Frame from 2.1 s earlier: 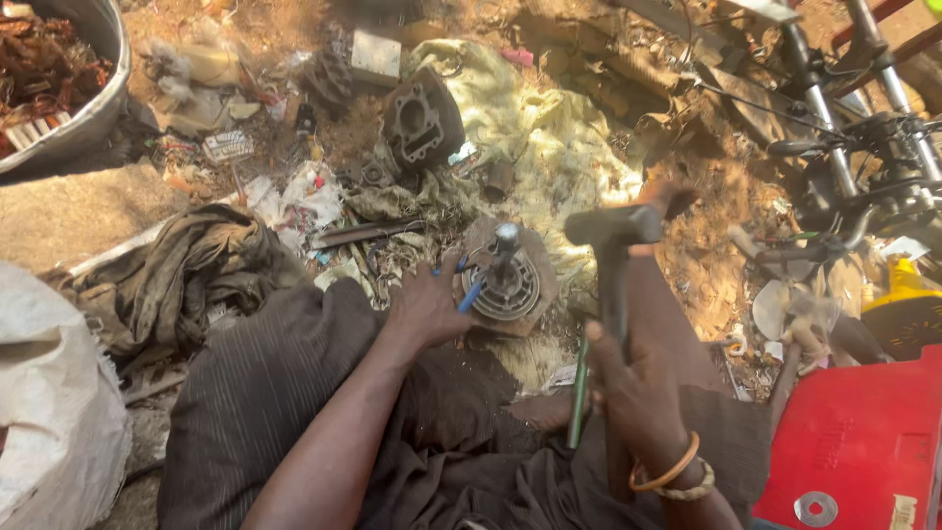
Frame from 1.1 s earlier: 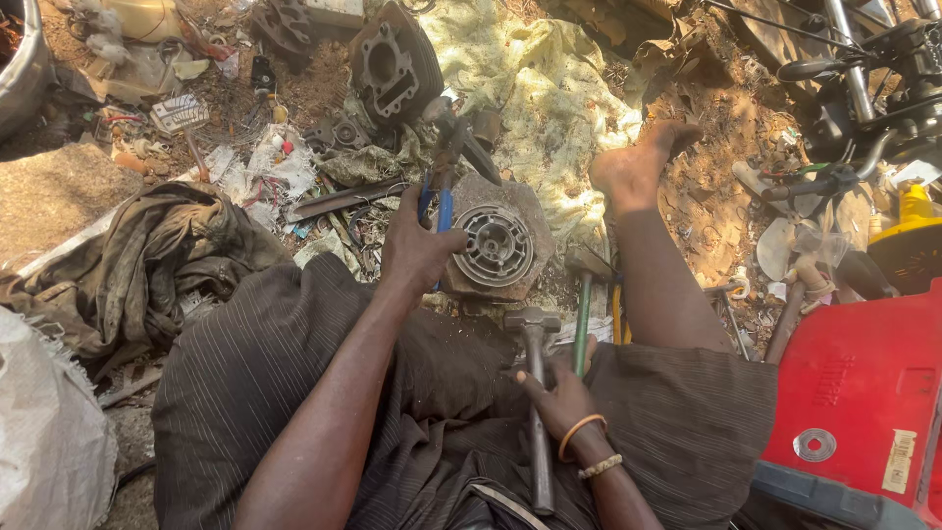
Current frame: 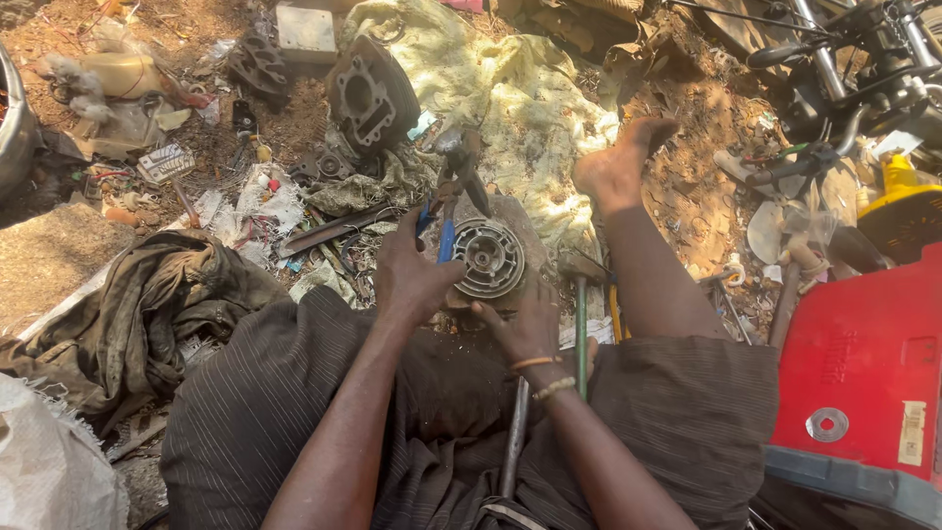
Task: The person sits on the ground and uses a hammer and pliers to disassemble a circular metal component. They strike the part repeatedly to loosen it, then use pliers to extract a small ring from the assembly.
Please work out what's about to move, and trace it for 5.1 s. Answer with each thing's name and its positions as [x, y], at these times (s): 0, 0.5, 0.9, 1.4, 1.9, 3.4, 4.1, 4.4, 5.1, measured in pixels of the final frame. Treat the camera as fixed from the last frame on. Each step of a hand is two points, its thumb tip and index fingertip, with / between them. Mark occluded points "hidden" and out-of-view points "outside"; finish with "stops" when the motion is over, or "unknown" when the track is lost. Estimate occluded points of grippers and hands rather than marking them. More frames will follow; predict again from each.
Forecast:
steel-handled hammer: [518, 420] [519, 403] [521, 413] [528, 400] [528, 400] [546, 405] [592, 448] stops
blue-handled pliers: [443, 215] [454, 233] [456, 245] [447, 247] [457, 249] [461, 254] [463, 249] [467, 246] [458, 253]
steel punch: [465, 166] [481, 188] [488, 208] [484, 201] [496, 213] [492, 219] [494, 211] [501, 206] [493, 213]
left hand: [455, 273]/[413, 210] [459, 288]/[422, 214] [454, 291]/[428, 223] [450, 292]/[423, 221] [450, 302]/[431, 231] [456, 296]/[436, 233] [460, 294]/[440, 226] [459, 294]/[442, 226] [453, 299]/[435, 230]
right hand: [471, 309]/[532, 268] [496, 351]/[519, 325] [491, 338]/[512, 317] [452, 279]/[498, 213] [451, 275]/[495, 225] [510, 403]/[532, 360] [768, 272]/[773, 271] [521, 384]/[546, 398] [700, 380]/[716, 352]

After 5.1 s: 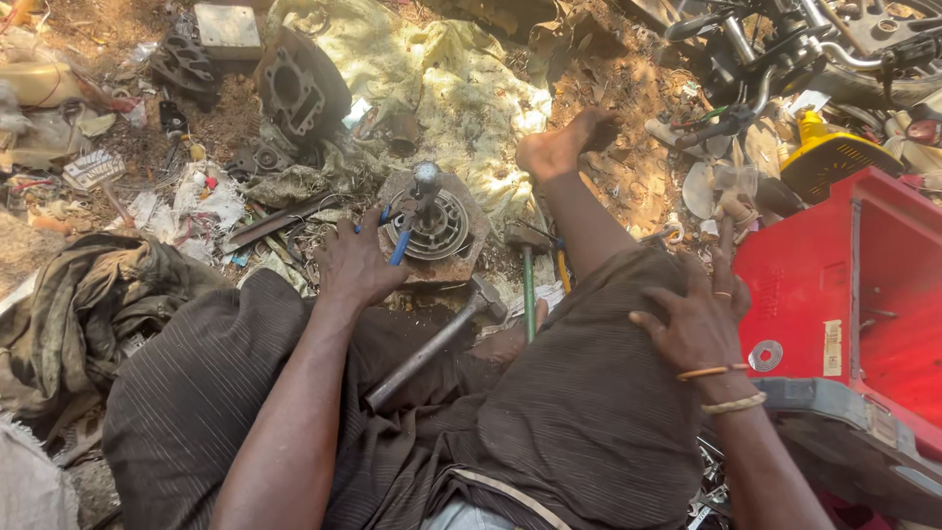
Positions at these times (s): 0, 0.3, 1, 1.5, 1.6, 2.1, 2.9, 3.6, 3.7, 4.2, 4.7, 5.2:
steel-handled hammer: [445, 336] [445, 336] [447, 318] [503, 164] [666, 111] [367, 89] [394, 130] [413, 158] [354, 164] [314, 169] [266, 175] [635, 140]
blue-handled pliers: [399, 230] [401, 229] [404, 236] [403, 238] [402, 240] [401, 244] [400, 247] [410, 246] [408, 247] [407, 245] [407, 257] [410, 248]
steel punch: [427, 187] [428, 187] [430, 196] [435, 199] [434, 199] [434, 206] [433, 207] [443, 211] [443, 210] [442, 206] [437, 218] [445, 213]
left hand: [398, 274]/[374, 210] [404, 271]/[380, 210] [398, 272]/[378, 218] [389, 273]/[381, 222] [386, 277]/[380, 221] [386, 286]/[379, 226] [388, 286]/[379, 228] [400, 288]/[390, 233] [406, 284]/[389, 231] [398, 283]/[387, 226] [397, 298]/[387, 241] [400, 288]/[390, 235]
right hand: [636, 321]/[649, 294] [712, 220]/[718, 222] [433, 353]/[479, 315] [569, 285]/[577, 256] [644, 231]/[681, 194] [518, 243]/[526, 215] [507, 125]/[521, 116] [535, 274]/[543, 276] [501, 270]/[514, 272] [548, 96]/[596, 106] [483, 291]/[499, 296] [544, 211]/[582, 211]

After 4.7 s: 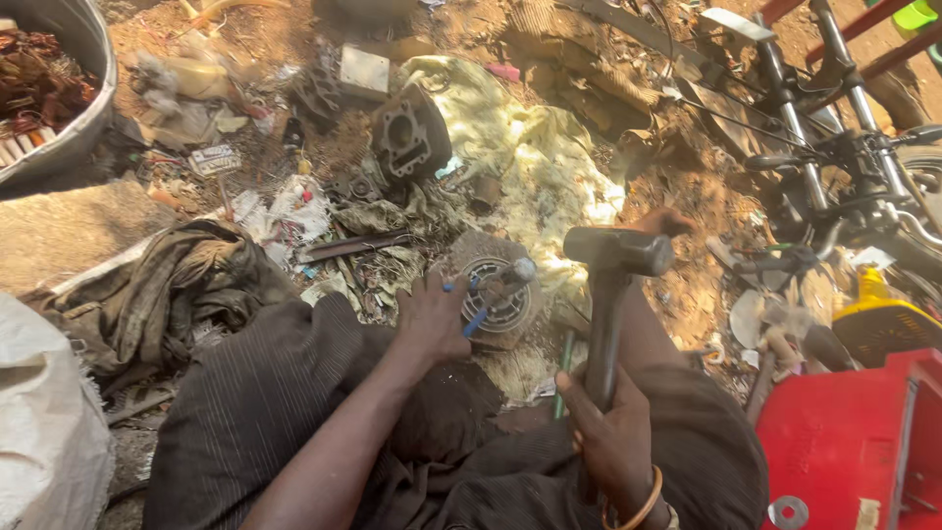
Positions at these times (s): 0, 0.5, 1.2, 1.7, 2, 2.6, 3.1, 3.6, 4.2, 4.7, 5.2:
steel-handled hammer: [606, 324] [809, 306] [657, 334] [765, 314] [713, 311] [632, 308] [636, 322] [640, 336] [604, 309] [593, 350] [582, 390]
blue-handled pliers: [475, 300] [480, 292] [486, 306] [487, 292] [485, 295] [471, 298] [477, 295] [474, 294] [484, 294] [487, 290] [464, 280]
steel punch: [515, 274] [524, 272] [529, 284] [527, 270] [527, 272] [511, 275] [517, 273] [515, 272] [525, 272] [526, 264] [491, 257]
left hand: [454, 336]/[461, 279] [459, 327]/[465, 275] [468, 346]/[476, 285] [459, 330]/[471, 275] [461, 332]/[469, 276] [451, 329]/[456, 279] [448, 333]/[460, 277] [473, 315]/[471, 265] [464, 327]/[471, 271] [460, 326]/[468, 265] [450, 319]/[439, 273]
right hand: [556, 367]/[566, 375] [623, 303]/[657, 314] [592, 382]/[599, 389] [617, 350]/[626, 366] [627, 229]/[637, 239] [582, 366]/[591, 373] [634, 222]/[643, 230] [588, 391]/[599, 399] [566, 361]/[581, 374] [601, 160]/[607, 174] [551, 449]/[557, 456]

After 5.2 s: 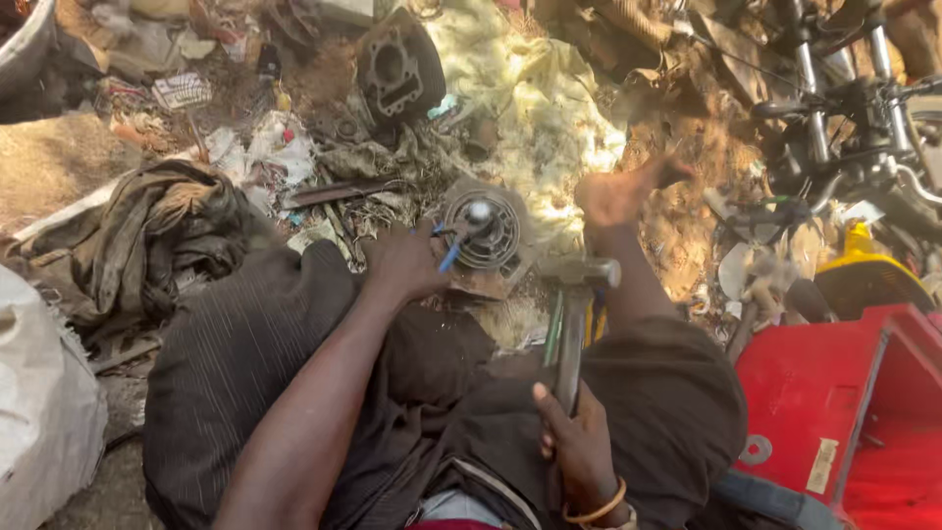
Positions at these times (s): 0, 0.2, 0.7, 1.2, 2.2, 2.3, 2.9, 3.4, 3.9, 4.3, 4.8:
steel-handled hammer: [571, 346] [550, 361] [522, 380] [501, 372] stops
blue-handled pliers: [450, 243] [440, 230] [373, 186] [367, 213] [356, 206] stops
steel punch: [477, 218] [462, 203] [398, 145] [336, 156] stops
left hand: [439, 283]/[425, 236] [447, 275]/[418, 230] [409, 228]/[358, 190] [384, 223]/[349, 203] [430, 239]/[414, 216] [429, 239]/[414, 216] [443, 235]/[426, 212] [437, 244]/[424, 219] [440, 240]/[422, 218] [443, 242]/[430, 215] [424, 204]/[409, 187]
right hand: [542, 403]/[548, 409] [519, 398]/[529, 404] [487, 434]/[510, 417] [564, 410]/[565, 409] [556, 406]/[557, 408] [559, 404]/[559, 407] [585, 383]/[573, 372] [561, 326]/[552, 304] [541, 245]/[545, 246] [391, 303]/[382, 299] [474, 253]/[475, 190]

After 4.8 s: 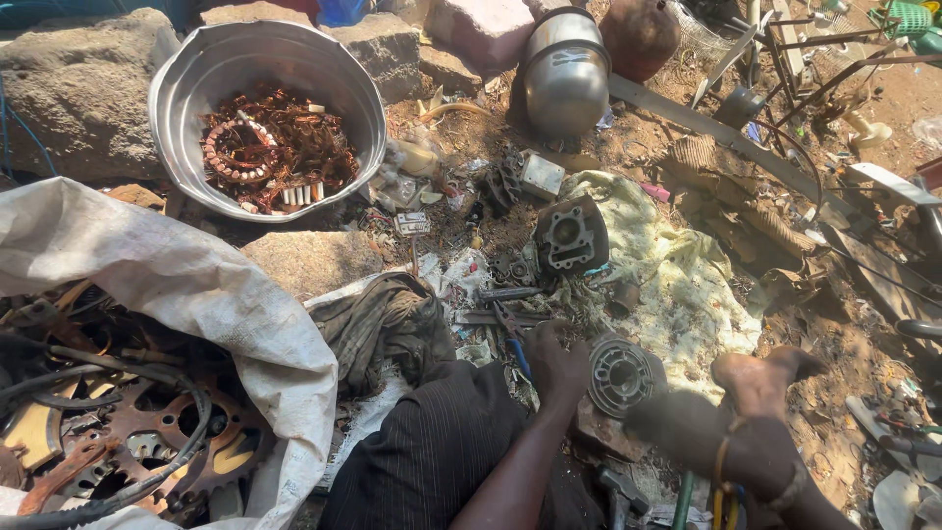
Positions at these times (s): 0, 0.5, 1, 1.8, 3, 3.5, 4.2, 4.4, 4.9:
round ribbed metal hub: [620, 375] [620, 375] [628, 378] [552, 308] [531, 302] stops
small silver metal piece: hidden hidden hidden hidden [810, 486] [774, 457] [755, 451] [772, 449] [775, 440]
left hand: [577, 343]/[566, 326] [581, 331]/[568, 309] [625, 381]/[606, 335] [555, 310]/[524, 276] [614, 387]/[611, 389] [565, 357]/[551, 339] [532, 410]/[522, 379] [615, 389]/[623, 393] [593, 372]/[591, 372]
right hand: [634, 396]/[639, 343] [644, 440]/[631, 397] [711, 495]/[711, 461] [618, 400]/[614, 379] [848, 504]/[820, 471] [798, 472]/[792, 446] [774, 460]/[759, 438] [793, 461]/[778, 437] [792, 451]/[778, 432]

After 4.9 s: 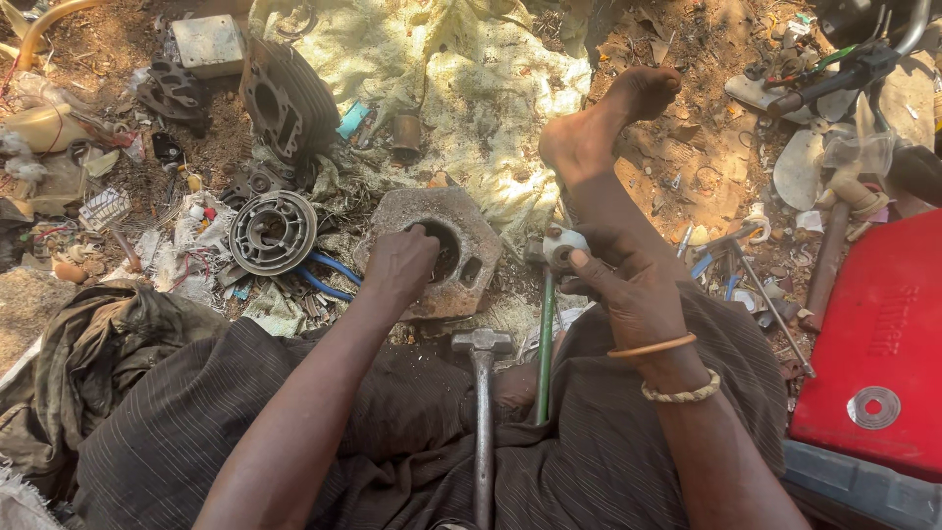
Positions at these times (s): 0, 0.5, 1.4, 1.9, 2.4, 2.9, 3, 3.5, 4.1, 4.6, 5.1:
green-handled hammer: [548, 312] [548, 312] [548, 312] [573, 307] [593, 311] [508, 330] [506, 328] [503, 329] [500, 330] [501, 338] [566, 324]
small silver metal piece: [564, 249] [484, 290] [486, 281] [449, 304] stops
left hand: [420, 256]/[421, 256] [475, 292]/[477, 277] [491, 294]/[484, 278] [443, 297]/[437, 281] [444, 314]/[432, 281] [449, 325]/[441, 289] [450, 328]/[434, 293] [444, 328]/[432, 304] [440, 326]/[431, 306] [430, 308]/[432, 301] [450, 323]/[434, 290]
right hand: [575, 255]/[572, 233] [490, 307]/[490, 284] [499, 291]/[495, 289] [558, 329]/[598, 318] [582, 308]/[580, 300] [506, 337]/[511, 353] [503, 341]/[505, 339] [501, 343]/[507, 341] [497, 344]/[509, 331] [495, 349]/[508, 347] [558, 306]/[548, 325]

